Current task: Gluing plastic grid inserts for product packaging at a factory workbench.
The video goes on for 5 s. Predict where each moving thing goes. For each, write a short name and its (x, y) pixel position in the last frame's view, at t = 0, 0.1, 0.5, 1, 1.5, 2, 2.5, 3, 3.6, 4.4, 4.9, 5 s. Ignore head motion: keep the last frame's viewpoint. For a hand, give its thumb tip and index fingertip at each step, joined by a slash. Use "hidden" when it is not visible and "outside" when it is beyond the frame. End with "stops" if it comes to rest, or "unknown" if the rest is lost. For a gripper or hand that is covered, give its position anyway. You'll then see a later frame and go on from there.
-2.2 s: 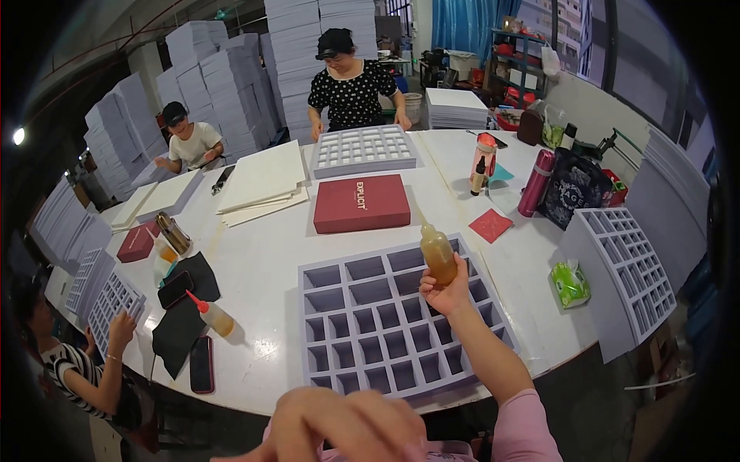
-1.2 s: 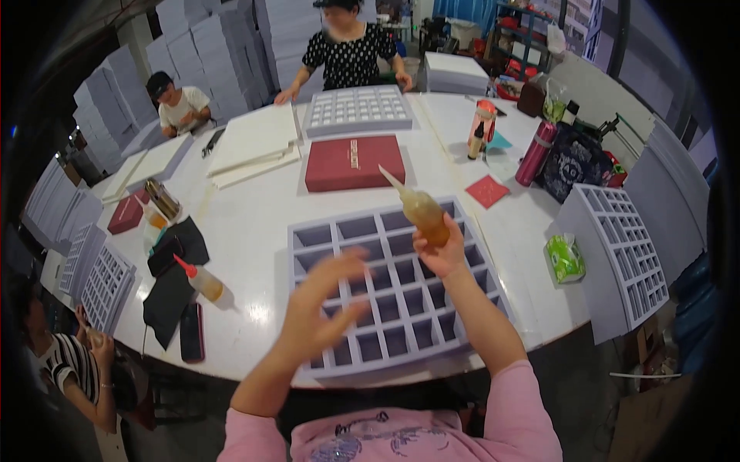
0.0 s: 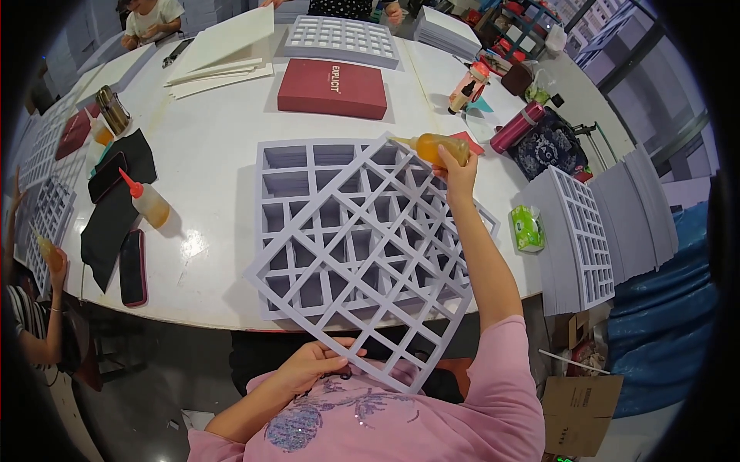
amber glue squeeze bottle with clear nozzle: (441, 149) (440, 148) (420, 178) (345, 256) (465, 189) (478, 190) (430, 253) (403, 293) (510, 222) (432, 329) (515, 268) (525, 261)
pale lavender grid insert: (376, 256) (375, 257) (374, 256) (371, 260) (363, 247) (369, 244) (368, 244) (367, 240) (372, 231) stops
left hand: (347, 358)/(357, 343) (348, 358)/(359, 343) (351, 359)/(361, 342) (354, 362)/(365, 345) (331, 337)/(341, 323) (343, 350)/(351, 334) (344, 353)/(352, 335) (348, 354)/(353, 338) (325, 350)/(332, 333) (337, 358)/(343, 337) (299, 336)/(313, 327) (296, 334)/(309, 323)
right hand: (443, 146)/(458, 147) (442, 145)/(456, 147) (426, 177)/(438, 173) (350, 264)/(367, 238) (472, 192)/(476, 189) (484, 188)/(493, 191) (438, 256)/(448, 243) (420, 297)/(422, 272) (517, 222)/(523, 225) (439, 337)/(451, 312) (525, 273)/(524, 269) (533, 263)/(535, 264)

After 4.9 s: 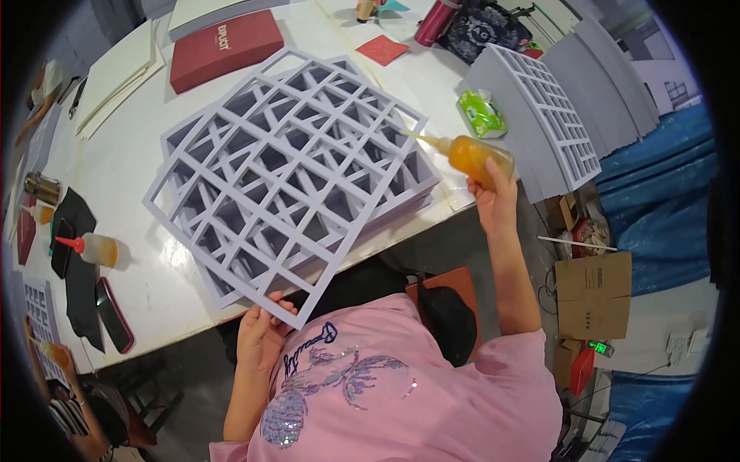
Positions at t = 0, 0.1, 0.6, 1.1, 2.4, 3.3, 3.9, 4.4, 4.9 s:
amber glue squeeze bottle with clear nozzle: (478, 159) (488, 149) (471, 188) (400, 297) (196, 125) (226, 153) (250, 146) (258, 221) (323, 80)
pale lavender grid insert: (284, 173) (286, 173) (285, 173) (286, 179) (238, 225) (234, 229) (233, 227) (230, 211) (235, 194)
left hand: (264, 310)/(276, 294) (261, 309)/(272, 292) (261, 313)/(268, 293) (264, 309)/(271, 289) (168, 315)/(170, 287) (178, 313)/(164, 287) (184, 322)/(173, 297) (165, 295)/(157, 277) (170, 281)/(175, 257)
right hand: (490, 162)/(489, 157) (498, 149)/(501, 149) (483, 187)/(486, 180) (411, 305)/(417, 269) (191, 120)/(213, 106) (227, 146)/(235, 136) (250, 141)/(265, 124) (267, 198)/(263, 199) (324, 73)/(340, 72)

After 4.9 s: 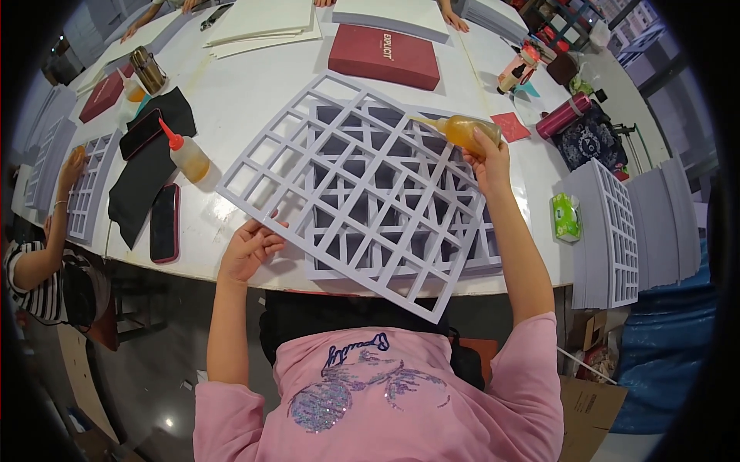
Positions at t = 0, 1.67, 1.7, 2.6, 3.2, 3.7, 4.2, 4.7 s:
amber glue squeeze bottle with clear nozzle: (471, 134) (467, 219) (465, 227) (531, 199) (464, 306) (513, 220) (506, 229) (505, 228)
pale lavender grid insert: (358, 188) (352, 177) (355, 175) (354, 176) (358, 179) (371, 144) (416, 16) (416, 16)
left hand: (256, 228)/(269, 210) (259, 221)/(262, 199) (259, 220)/(263, 197) (242, 206)/(256, 192) (255, 216)/(261, 199) (274, 186)/(274, 167) (379, 103)/(374, 96) (308, 191)/(297, 171)
right hand: (477, 130)/(484, 134) (478, 219)/(485, 206) (475, 228)/(482, 213) (540, 202)/(543, 201) (474, 312)/(480, 286) (531, 233)/(505, 211) (524, 241)/(506, 220) (524, 240)/(504, 219)

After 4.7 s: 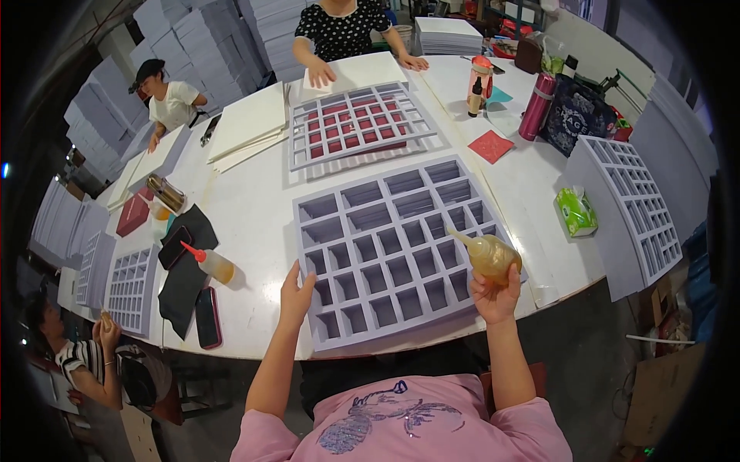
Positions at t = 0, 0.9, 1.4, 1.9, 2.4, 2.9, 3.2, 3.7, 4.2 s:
amber glue squeeze bottle with clear nozzle: (493, 258) (481, 169) (461, 196) (378, 280) (512, 199) (515, 212) (480, 260) (410, 317) (569, 256)
pale lavender grid insert: (395, 248) (429, 280) (429, 283) (436, 281) (415, 271) (417, 271) (419, 272) (419, 269) (402, 258)
left hand: (312, 274)/(302, 259) (394, 370)/(405, 360) (400, 377)/(412, 362) (407, 374)/(419, 363) (373, 355)/(386, 346) (383, 367)/(395, 355) (386, 369)/(397, 356) (390, 371)/(397, 350) (333, 339)/(337, 318)
right hand: (515, 263)/(491, 248) (481, 165)/(498, 165) (463, 192)/(479, 190) (381, 284)/(396, 264) (516, 198)/(527, 197) (520, 211)/(533, 208) (485, 260)/(498, 249) (423, 320)/(437, 292) (576, 255)/(582, 254)

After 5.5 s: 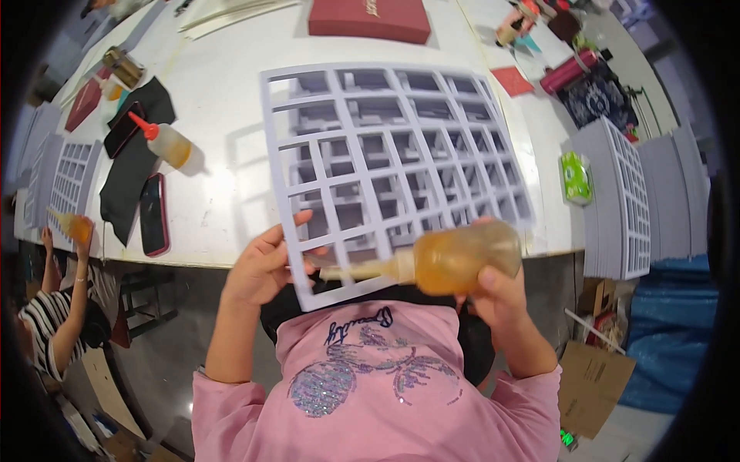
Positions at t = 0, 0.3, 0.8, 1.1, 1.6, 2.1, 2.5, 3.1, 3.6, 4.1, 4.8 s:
amber glue squeeze bottle with clear nozzle: (462, 259) (390, 83) (355, 82) (333, 164) (379, 148) (431, 74) (406, 149) (472, 115) (470, 125) (426, 243) (512, 174)
pale lavender grid insert: (387, 173) (376, 178) (364, 182) (363, 186) (353, 180) (362, 173) (355, 171) (356, 165) (357, 168) (363, 166) (354, 165)
left hand: (286, 239)/(304, 215) (244, 214)/(267, 205) (248, 226)/(273, 212) (249, 228)/(272, 214) (238, 210)/(253, 186) (245, 234)/(248, 209) (249, 238)/(252, 216) (231, 210)/(233, 188) (235, 215)/(239, 193) (239, 220)/(247, 201) (227, 214)/(233, 194)
right hand: (478, 270)/(476, 220) (398, 82)/(411, 76) (358, 77)/(374, 73) (334, 161)/(350, 140) (391, 143)/(393, 128) (437, 69)/(444, 72) (412, 148)/(422, 135) (483, 114)/(480, 112) (481, 123)/(484, 121) (441, 249)/(447, 208) (522, 177)/(527, 169)

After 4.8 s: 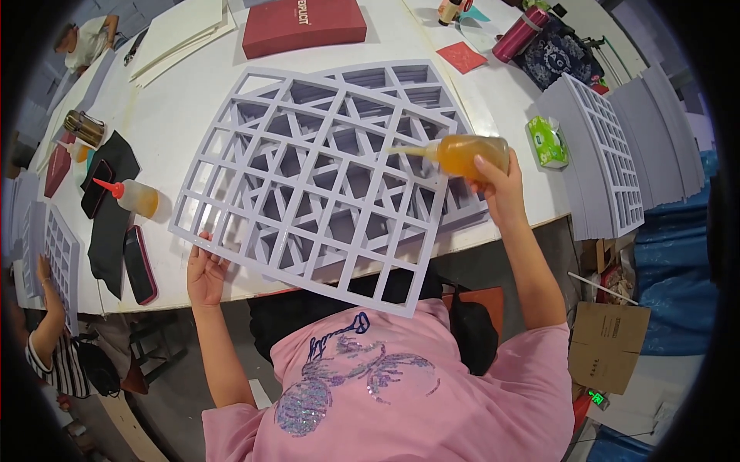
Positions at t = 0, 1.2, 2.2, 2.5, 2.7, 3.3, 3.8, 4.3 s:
amber glue squeeze bottle with clear nozzle: (471, 156) (521, 169) (520, 171) (520, 160) (516, 155) (510, 151) (515, 151) (517, 149)
pale lavender grid insert: (312, 179) (315, 179) (308, 177) (291, 156) (284, 66) (313, 16) stops
left hand: (202, 252)/(204, 232) (198, 252)/(199, 230) (197, 250)/(197, 235) (173, 245)/(169, 223) (173, 173)/(169, 154) (277, 67)/(253, 65) (205, 162)/(196, 145) (242, 208)/(230, 193)
right hand: (480, 157)/(487, 148) (531, 172)/(533, 164) (541, 178)/(515, 163) (533, 168)/(513, 149) (531, 164)/(510, 145) stops

